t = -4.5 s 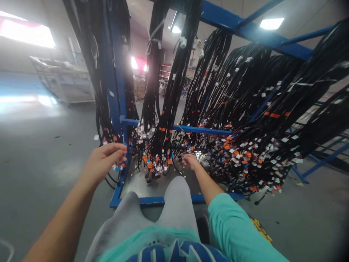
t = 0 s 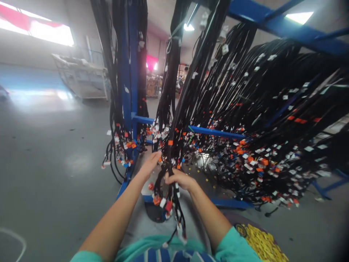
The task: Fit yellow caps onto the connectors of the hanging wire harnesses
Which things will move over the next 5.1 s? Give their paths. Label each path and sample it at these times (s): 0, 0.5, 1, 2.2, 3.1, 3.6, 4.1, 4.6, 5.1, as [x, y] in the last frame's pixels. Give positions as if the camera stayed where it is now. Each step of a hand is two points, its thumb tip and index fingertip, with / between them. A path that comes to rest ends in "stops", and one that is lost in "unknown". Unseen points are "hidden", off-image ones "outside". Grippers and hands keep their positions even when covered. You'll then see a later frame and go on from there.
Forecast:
black wire harness with multicolored connectors: [171, 146] [194, 154] [262, 169] outside [227, 50] [211, 146] [225, 138] [212, 135] [207, 134]
left hand: [161, 152]/[164, 156] [200, 170]/[200, 168] [195, 151]/[196, 151] [189, 129]/[187, 127] [202, 151]/[202, 149] [213, 163]/[212, 163] [213, 165]/[212, 166] [206, 162]/[216, 167] [202, 154]/[211, 158]
right hand: [166, 179]/[169, 177] [191, 206]/[183, 197] [263, 244]/[256, 227] outside unknown

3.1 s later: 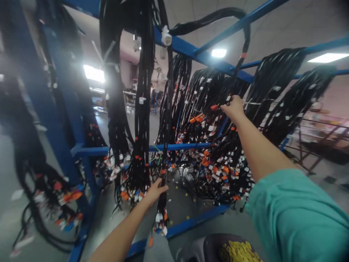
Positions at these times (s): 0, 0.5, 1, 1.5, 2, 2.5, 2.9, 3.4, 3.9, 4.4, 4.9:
black wire harness with multicolored connectors: [169, 80] [172, 182] [183, 174] [169, 175] [163, 175] [159, 172] [158, 172] [157, 174] [158, 180] [166, 178] [174, 180]
left hand: [167, 187]/[167, 182] [176, 208]/[177, 205] [174, 219]/[176, 214] [167, 214]/[179, 219] [161, 204]/[170, 208] [151, 187]/[155, 190] [152, 186]/[158, 188] [157, 193]/[166, 193] [164, 215]/[167, 215] [172, 214]/[175, 218] [181, 213]/[183, 214]

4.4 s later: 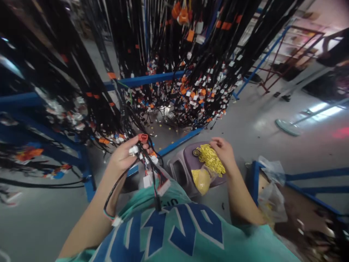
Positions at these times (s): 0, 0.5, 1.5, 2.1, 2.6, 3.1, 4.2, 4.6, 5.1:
black wire harness with multicolored connectors: [121, 102] [134, 103] [125, 106] [119, 111] [115, 111] stops
small yellow cap: hidden hidden [192, 158] [157, 158] [152, 152] hidden hidden hidden hidden
left hand: [142, 137]/[144, 139] [152, 135]/[153, 134] [151, 142]/[150, 142] [148, 147]/[148, 149] [150, 147]/[149, 146] [152, 149]/[150, 146] [151, 144]/[156, 139] [147, 144]/[158, 135] [146, 140]/[156, 136]
right hand: [210, 143]/[210, 141] [208, 174]/[207, 174] [194, 150]/[194, 147] [157, 160]/[157, 155] [155, 153]/[152, 153] [156, 152]/[155, 153] [158, 146]/[161, 143] [162, 144]/[158, 143] [155, 143]/[154, 134]

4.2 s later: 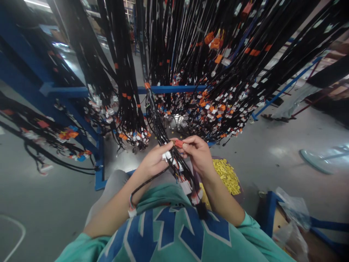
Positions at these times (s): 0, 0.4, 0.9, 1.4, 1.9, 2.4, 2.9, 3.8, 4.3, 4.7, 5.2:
black wire harness with multicolored connectors: [153, 109] [153, 109] [151, 110] [152, 107] [148, 109] [146, 113] [148, 115] [151, 113] [152, 112] [159, 112] [158, 111]
left hand: [174, 143]/[179, 140] [170, 143]/[181, 137] [169, 140]/[179, 137] [164, 135]/[169, 135] [164, 138]/[170, 133] [154, 136]/[172, 138] [174, 158]/[174, 153] [180, 158]/[179, 148] [175, 150]/[175, 145] [179, 149]/[180, 144] [176, 148]/[176, 148]
right hand: [181, 145]/[184, 144] [185, 145]/[182, 143] [178, 143]/[178, 135] [179, 154]/[172, 151] [185, 146]/[177, 148] [188, 143]/[183, 147] [179, 145]/[176, 158] [183, 145]/[181, 161] [220, 168]/[217, 168] [216, 188]/[215, 188] [216, 190]/[214, 190]

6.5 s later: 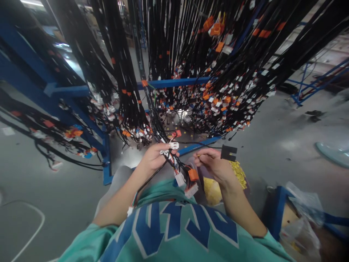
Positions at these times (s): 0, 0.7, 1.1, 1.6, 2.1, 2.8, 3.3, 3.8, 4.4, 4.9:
black wire harness with multicolored connectors: [151, 107] [148, 108] [148, 108] [149, 108] [150, 108] [142, 102] [138, 103] [137, 105] [137, 107] [140, 110]
small yellow cap: [196, 156] [178, 150] hidden hidden hidden hidden hidden hidden hidden hidden
left hand: [171, 147]/[173, 147] [171, 151]/[171, 151] [172, 152]/[175, 146] [173, 152]/[175, 148] [176, 155]/[177, 151] [156, 128]/[157, 125] [154, 124]/[159, 122] [153, 131]/[157, 127] [153, 135]/[153, 131] [151, 142]/[153, 136]
right hand: [199, 157]/[198, 155] [180, 151]/[178, 152] [178, 149]/[177, 151] [178, 150]/[179, 151] [179, 152]/[181, 150] [180, 154]/[171, 154] [173, 151]/[163, 154] [168, 157]/[157, 164] [164, 171]/[164, 162] [174, 155]/[172, 154]

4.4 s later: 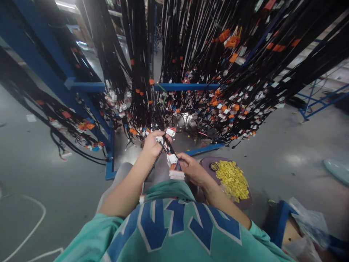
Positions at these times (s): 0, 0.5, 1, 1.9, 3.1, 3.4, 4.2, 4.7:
black wire harness with multicolored connectors: [154, 106] [156, 108] [153, 113] [153, 111] [162, 109] [160, 109] stops
left hand: [164, 133]/[165, 130] [162, 140]/[165, 135] [160, 164]/[172, 159] [169, 156]/[171, 155] [173, 149]/[172, 150] [173, 149]/[174, 150] [176, 152]/[179, 152] [176, 152]/[178, 151]
right hand: [174, 168]/[173, 160] [184, 154]/[182, 153] [184, 143]/[184, 145] [178, 151]/[174, 153] [222, 191]/[220, 192] [228, 188]/[226, 191] [184, 160]/[183, 158] [182, 157]/[182, 157]

